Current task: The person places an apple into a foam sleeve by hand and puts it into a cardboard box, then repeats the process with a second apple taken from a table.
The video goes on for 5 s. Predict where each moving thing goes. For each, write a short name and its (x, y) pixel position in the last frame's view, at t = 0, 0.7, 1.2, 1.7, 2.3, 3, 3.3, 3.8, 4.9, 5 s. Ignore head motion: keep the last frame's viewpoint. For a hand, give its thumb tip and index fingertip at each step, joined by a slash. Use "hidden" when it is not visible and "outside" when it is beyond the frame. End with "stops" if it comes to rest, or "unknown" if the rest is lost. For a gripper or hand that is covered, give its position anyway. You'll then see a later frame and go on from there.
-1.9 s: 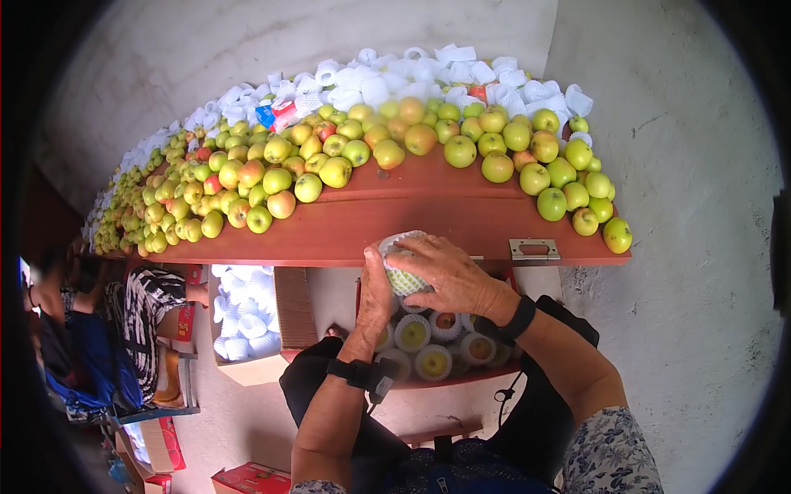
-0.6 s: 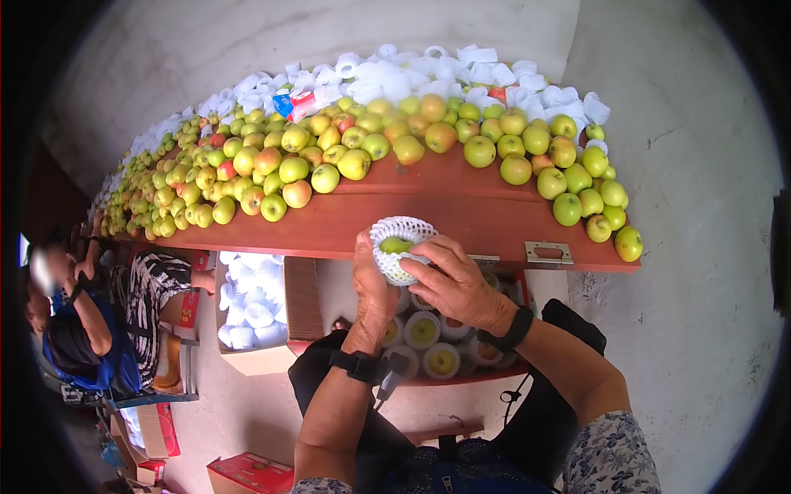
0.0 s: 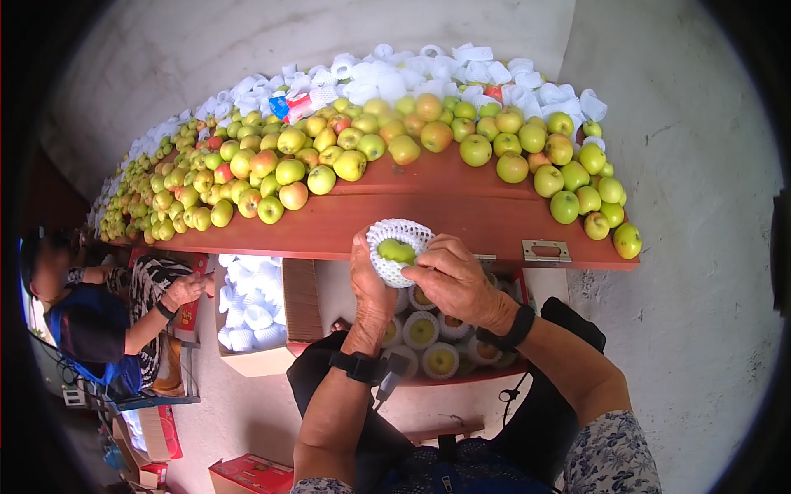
left hand: (351, 236)/(381, 225) (368, 236)/(394, 225) (357, 236)/(389, 223) (353, 239)/(388, 223) (399, 243)/(401, 235) (396, 244)/(398, 230) (399, 248)/(397, 226) (398, 246)/(396, 227) (385, 244)/(398, 225) (383, 242)/(395, 227)
right hand: (421, 282)/(408, 271) (423, 271)/(422, 239) (415, 288)/(416, 229) (402, 310)/(412, 231) (407, 292)/(415, 229) (435, 239)/(424, 226) (433, 245)/(426, 224) (434, 248)/(425, 230) (438, 237)/(431, 230) (435, 240)/(426, 232)

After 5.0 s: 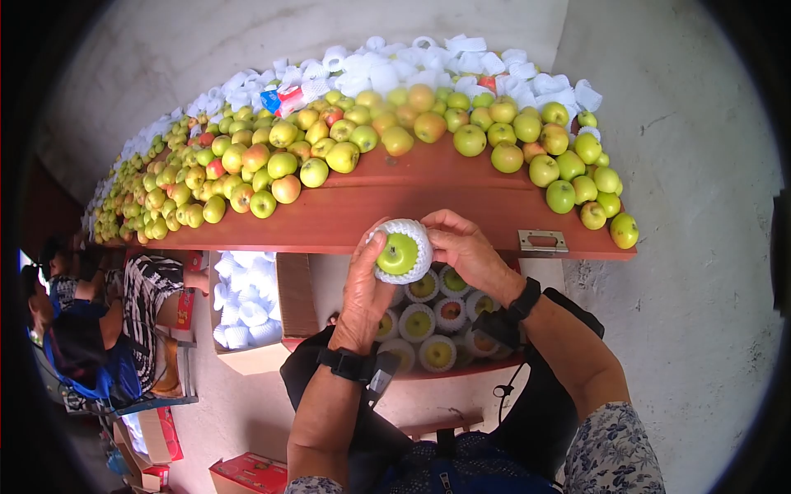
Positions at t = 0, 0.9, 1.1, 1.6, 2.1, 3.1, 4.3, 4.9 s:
green apple in white foam sleeve: (399, 252) (392, 254) (382, 250) (397, 251) (395, 258) (415, 257) (506, 297) (510, 298)
left hand: (378, 234)/(389, 219) (362, 230)/(384, 225) (350, 229)/(374, 225) (357, 230)/(389, 224) (350, 234)/(395, 228) (373, 223)/(407, 223) (454, 317)/(458, 298) (486, 359)/(485, 324)
right hand: (430, 230)/(421, 223) (421, 240)/(410, 225) (414, 249)/(423, 204) (396, 284)/(393, 217) (400, 287)/(389, 227) (413, 280)/(404, 229) (506, 317)/(498, 278) (510, 321)/(503, 278)

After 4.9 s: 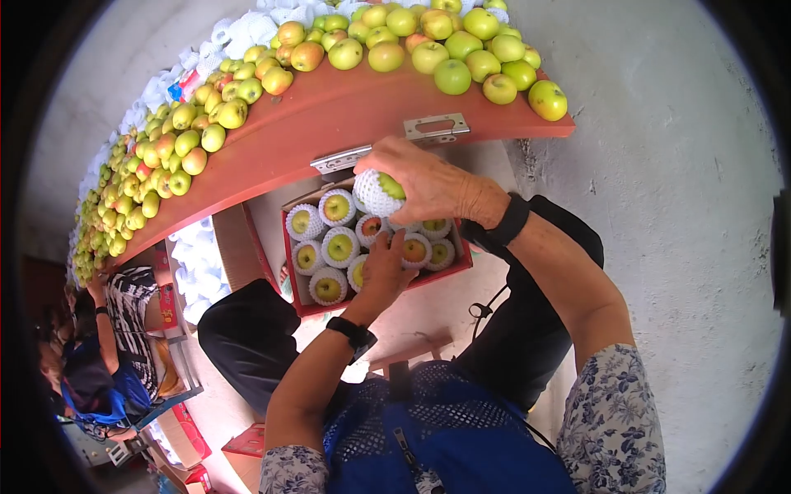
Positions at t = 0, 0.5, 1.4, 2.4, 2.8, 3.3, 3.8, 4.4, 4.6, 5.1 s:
green apple in white foam sleeve: (379, 191) (377, 193) (320, 232) (323, 231) (325, 234) (326, 237) (316, 239) (317, 245) stops
left hand: (413, 272)/(402, 233) (416, 258)/(415, 245) (407, 320)/(398, 286) (404, 313)/(396, 291) (409, 306)/(401, 288) (406, 310)/(397, 296) (406, 309)/(397, 296) unknown
right hand: (391, 218)/(362, 171) (393, 213)/(361, 173) (344, 248)/(308, 213) (343, 253)/(307, 213) (347, 252)/(312, 216) (346, 255)/(313, 214) (337, 254)/(299, 221) (338, 260)/(303, 228) stops

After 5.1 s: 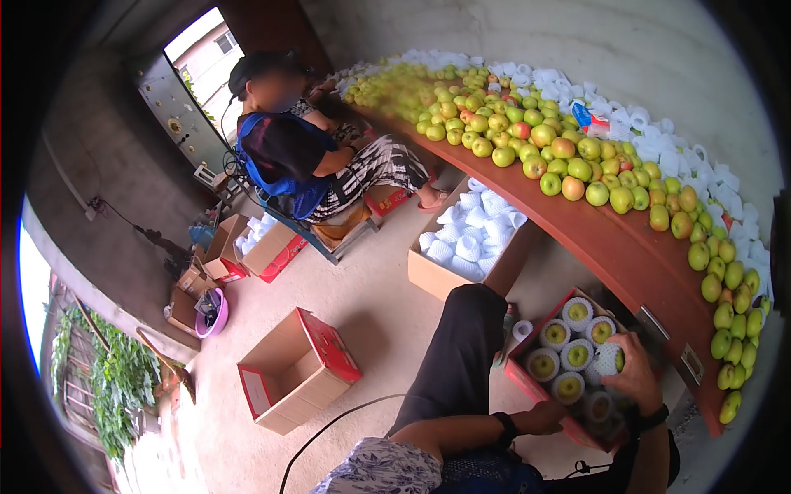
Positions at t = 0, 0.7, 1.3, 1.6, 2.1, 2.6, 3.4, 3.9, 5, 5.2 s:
green apple in white foam sleeve: (609, 359) (617, 369) (646, 383) (651, 384) (653, 385) (652, 384) (651, 386) (633, 408) (595, 417) (595, 416)
yellow-orange apple in white foam sleeve: (599, 406) (599, 406) (599, 406) (600, 411) (598, 408) (599, 404) (593, 406) (589, 388) stops
left hand: (555, 430)/(562, 416) (543, 431)/(547, 420) (590, 415)/(613, 409) (600, 420)/(615, 420) (597, 420)/(613, 420) (598, 421)/(610, 423) (595, 417)/(604, 420) (584, 404)/(595, 395) (595, 394)/(604, 393) (597, 394)/(605, 390)
right hand: (606, 380)/(615, 342) (612, 393)/(621, 354) (641, 402)/(652, 367) (644, 403)/(656, 369) (649, 400)/(659, 371) (646, 402)/(657, 369) (645, 402)/(657, 375) (627, 428)/(634, 395) (585, 431)/(600, 401) (584, 431)/(602, 401)

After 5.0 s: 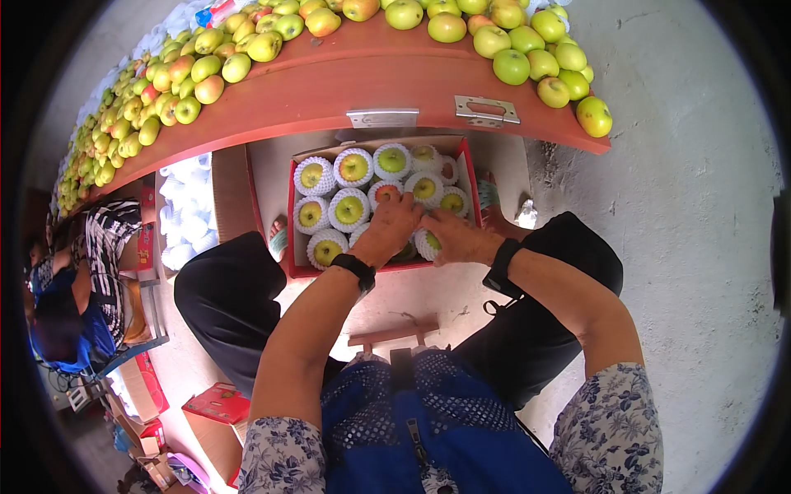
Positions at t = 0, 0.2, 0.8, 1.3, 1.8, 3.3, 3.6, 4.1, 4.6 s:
left hand: (407, 225)/(416, 214) (408, 222)/(414, 212) (410, 218)/(408, 209) (404, 225)/(406, 205) stops
right hand: (438, 262)/(418, 226) (435, 263)/(421, 224) (441, 260)/(419, 225) (433, 256)/(422, 220) (426, 246)/(426, 225) (419, 256)/(423, 221) (419, 254)/(423, 221) (425, 249)/(425, 219) (421, 257)/(421, 228)

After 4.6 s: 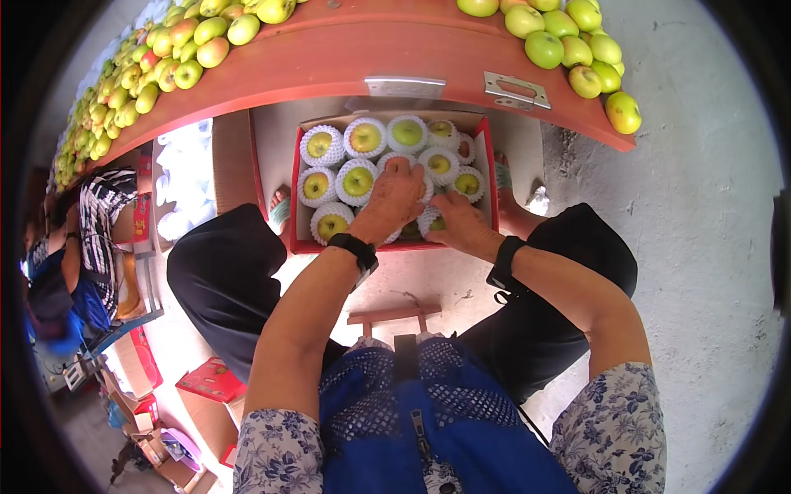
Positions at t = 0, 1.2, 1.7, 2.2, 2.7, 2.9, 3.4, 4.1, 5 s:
left hand: (416, 206)/(417, 178) (411, 220)/(421, 169) (409, 219)/(422, 177) (408, 217)/(423, 177) (410, 217)/(428, 172) (381, 196)/(383, 155) (384, 242)/(374, 226) (349, 158)/(346, 140) (301, 59)/(314, 56)
right hand: (432, 238)/(434, 207) (447, 234)/(441, 198) (444, 232)/(441, 207) (469, 191)/(467, 162) (481, 154)/(482, 126) (488, 130)/(489, 101) (478, 119)/(476, 89) (445, 128)/(438, 98) (359, 144)/(353, 120)

